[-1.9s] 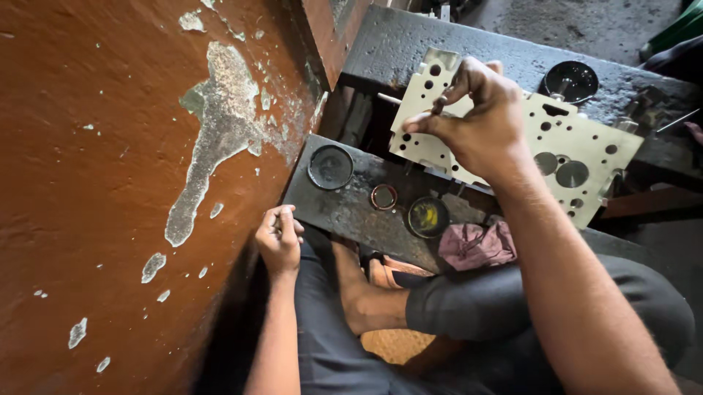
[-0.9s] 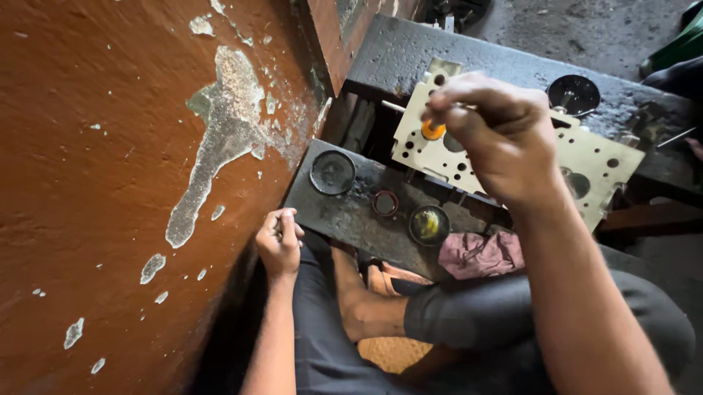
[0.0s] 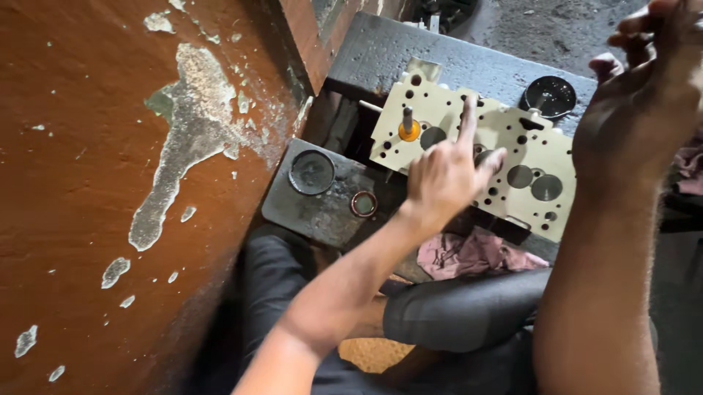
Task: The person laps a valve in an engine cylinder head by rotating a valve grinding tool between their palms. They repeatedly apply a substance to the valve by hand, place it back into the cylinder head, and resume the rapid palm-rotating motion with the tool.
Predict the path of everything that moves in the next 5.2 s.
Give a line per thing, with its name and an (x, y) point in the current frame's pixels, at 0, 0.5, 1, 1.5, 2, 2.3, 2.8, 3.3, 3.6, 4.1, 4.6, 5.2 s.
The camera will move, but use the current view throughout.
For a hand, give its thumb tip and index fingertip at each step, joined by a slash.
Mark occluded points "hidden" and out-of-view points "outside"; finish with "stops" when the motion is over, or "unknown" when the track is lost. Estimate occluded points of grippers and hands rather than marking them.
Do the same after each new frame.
valve lapping stick with orange suction cup: (408, 123) (408, 123) (408, 123) (406, 119) (409, 119) (407, 118) (411, 114) (450, 91) (416, 106) (408, 121) (419, 110) (406, 117)
left hand: (503, 151)/(470, 90) (511, 146)/(480, 87) (456, 165)/(449, 125) (389, 167)/(379, 125) (392, 168)/(380, 125) (387, 165)/(382, 126) (390, 160)/(385, 123) (389, 160)/(384, 124) (370, 156)/(370, 108) (393, 204)/(404, 180) (463, 270)/(460, 270) (370, 12)/outside
right hand: (686, 39)/(639, 40) outside/(676, 40) (592, 25)/(576, 36) (394, 109)/(381, 99) (386, 108)/(378, 96) (391, 110)/(387, 105) (388, 106)/(390, 99) (492, 45)/(482, 31) (417, 75)/(408, 73) (374, 112)/(397, 108) (371, 124)/(413, 106) (407, 104)/(403, 65)

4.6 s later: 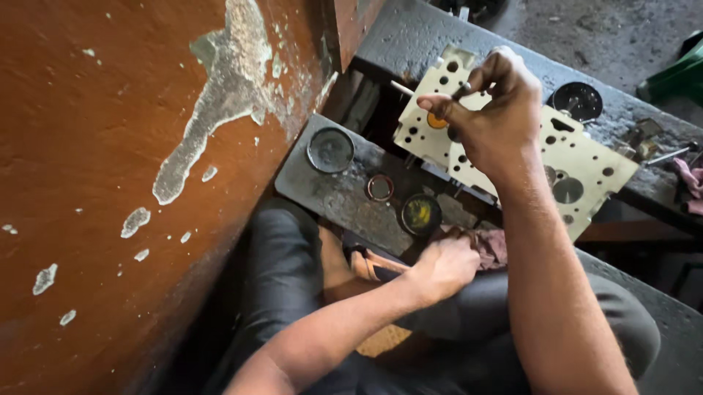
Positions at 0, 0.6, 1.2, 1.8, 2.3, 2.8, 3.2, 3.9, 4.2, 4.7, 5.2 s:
valve lapping stick with orange suction cup: (453, 101) (440, 106) (459, 101) (465, 98) (469, 95) (469, 92) (457, 104) (479, 91) (438, 118) (460, 120) (462, 108)
left hand: (470, 267)/(465, 266) outside (500, 158)/(472, 78) (454, 4)/outside (470, 130)/(466, 47) (507, 122)/(475, 37) (476, 113)/(453, 39) (476, 73)/(484, 19) (465, 9)/outside (447, 80)/(448, 25) (507, 188)/(485, 71)
right hand: (421, 104)/(467, 91) (461, 89)/(459, 48) (548, 25)/(543, 2) (454, 84)/(490, 41) (514, 36)/(533, 8) (542, 22)/outside (525, 22)/(524, 1) (526, 29)/(537, 6) (479, 91)/(490, 64) (547, 25)/(538, 15) (542, 18)/(529, 20)

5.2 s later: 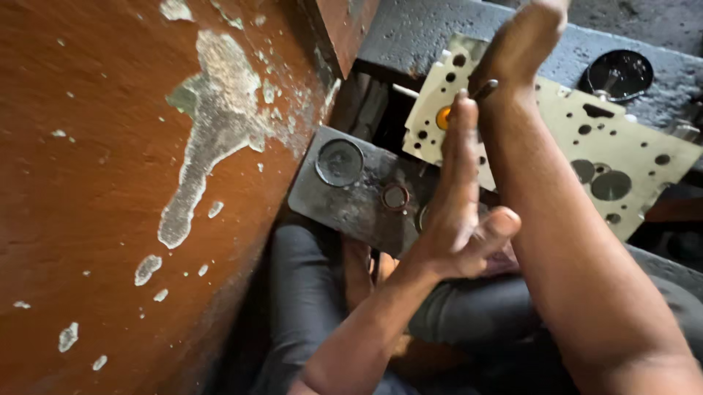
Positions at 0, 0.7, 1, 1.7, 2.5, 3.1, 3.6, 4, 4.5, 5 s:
valve lapping stick with orange suction cup: (468, 102) (452, 116) (445, 102) (461, 114) (481, 108) (439, 122) (453, 116) (465, 110) (471, 96) (488, 87)
left hand: (498, 214)/(464, 85) (437, 64)/(471, 20) (441, 38)/outside (490, 183)/(447, 88) (528, 187)/(480, 79) outside (431, 72)/(441, 9) (446, 86)/(449, 22) (483, 170)/(440, 70) (451, 107)/(437, 48)
right hand: outside (482, 81)/(484, 52) (466, 100)/(474, 67) outside outside (478, 99)/(498, 54) (499, 69)/(515, 28) (514, 57)/(522, 22) (522, 20)/outside (462, 67)/(485, 52)

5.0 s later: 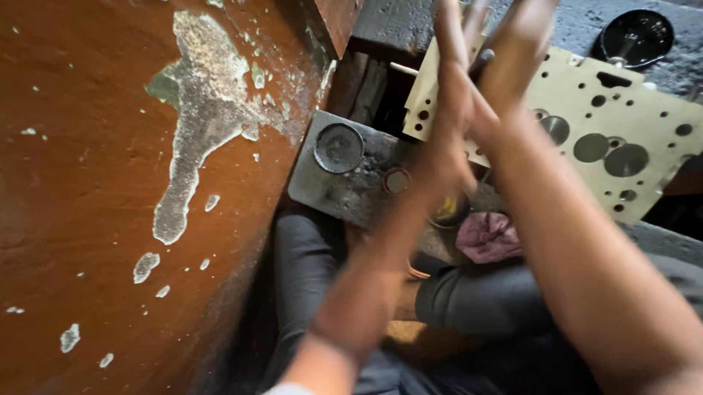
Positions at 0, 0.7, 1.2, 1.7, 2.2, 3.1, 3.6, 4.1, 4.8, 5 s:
valve lapping stick with orange suction cup: (482, 61) (476, 59) (463, 100) (433, 122) (428, 112) (430, 117) (429, 112) (433, 115) (438, 108) (424, 111)
left hand: (442, 85)/(427, 21) (471, 131)/(440, 40) (516, 216)/(455, 114) (285, 212)/(296, 206) (280, 206)/(291, 201) (286, 203)/(295, 201) (284, 201)/(293, 198) (284, 203)/(294, 200) stops
right hand: (455, 41)/(480, 25) outside outside (439, 105)/(437, 88) (419, 107)/(431, 95) (436, 83)/(426, 88) (423, 127)/(424, 77) (444, 103)/(433, 113) (438, 87)/(429, 82) (414, 117)/(421, 99)

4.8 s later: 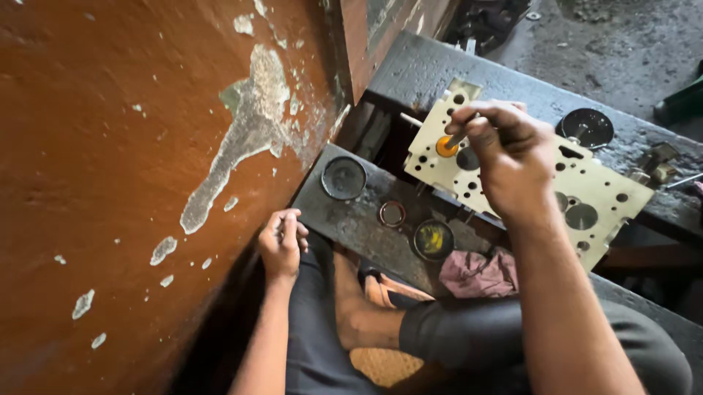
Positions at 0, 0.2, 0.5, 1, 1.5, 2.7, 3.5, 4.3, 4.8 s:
valve lapping stick with orange suction cup: (456, 139) (446, 140) (462, 141) (459, 134) (476, 127) (482, 117) (489, 123) (479, 113) (445, 131)
left hand: (291, 215)/(299, 215) (292, 216)/(301, 216) (291, 216)/(299, 215) (378, 208)/(352, 167) (491, 135)/(466, 62) (490, 122)/(469, 49) (493, 174)/(474, 102) (486, 173)/(472, 85) (456, 80)/(476, 51)
right hand: (457, 124)/(450, 120) (435, 144)/(443, 131) (462, 141)/(452, 138) (533, 39)/(515, 36) (552, 65)/(551, 38) unknown

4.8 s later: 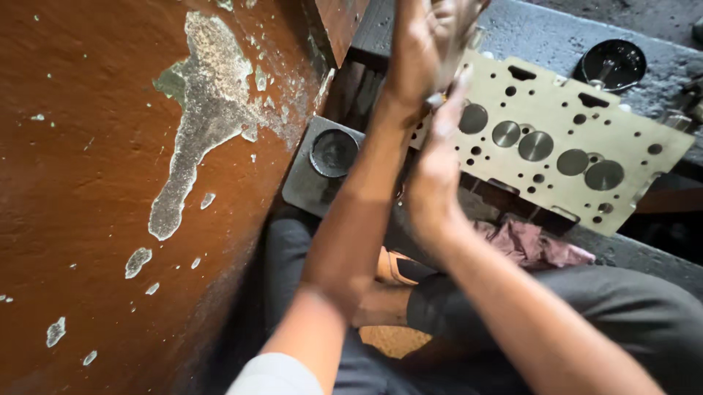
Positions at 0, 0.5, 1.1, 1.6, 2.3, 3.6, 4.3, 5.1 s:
valve lapping stick with orange suction cup: (433, 104) (436, 99) (442, 112) (438, 114) (448, 115) (441, 105) (448, 101) (458, 88)
left hand: (435, 46)/(461, 3) (426, 233)/(412, 203) (441, 265)/(441, 234) (444, 269)/(443, 240) (414, 199)/(409, 150) (406, 154)/(414, 112) (489, 262)/(492, 254) (397, 64)/outside

